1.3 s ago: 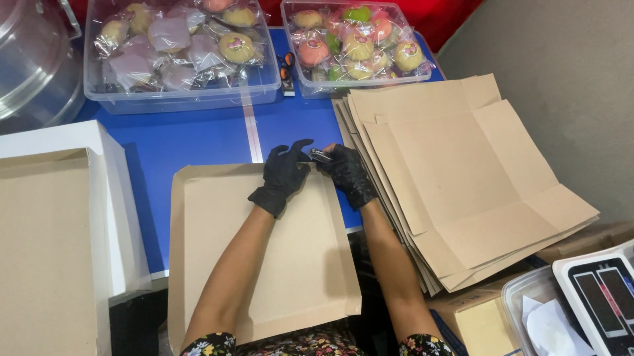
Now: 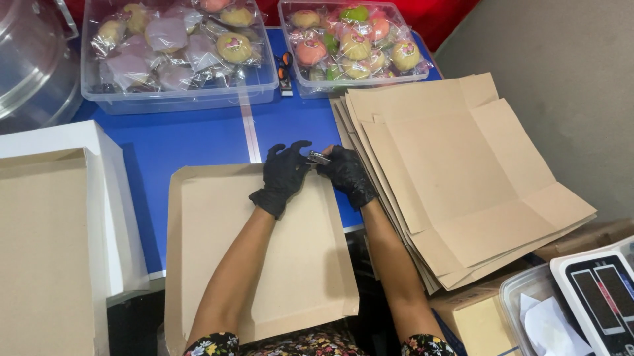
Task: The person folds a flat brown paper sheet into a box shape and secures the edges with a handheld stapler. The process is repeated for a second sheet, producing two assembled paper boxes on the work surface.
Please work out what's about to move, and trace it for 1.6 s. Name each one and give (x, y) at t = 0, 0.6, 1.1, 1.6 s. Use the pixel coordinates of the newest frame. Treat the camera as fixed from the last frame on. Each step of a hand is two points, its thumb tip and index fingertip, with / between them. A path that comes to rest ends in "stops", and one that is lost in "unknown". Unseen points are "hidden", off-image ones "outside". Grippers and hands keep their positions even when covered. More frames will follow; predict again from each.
small metal handheld stapler: (319, 158) (339, 144) (324, 151) (321, 150)
right hand: (313, 170)/(317, 154) (324, 147)/(324, 141) (303, 163)/(312, 151) (301, 165)/(310, 154)

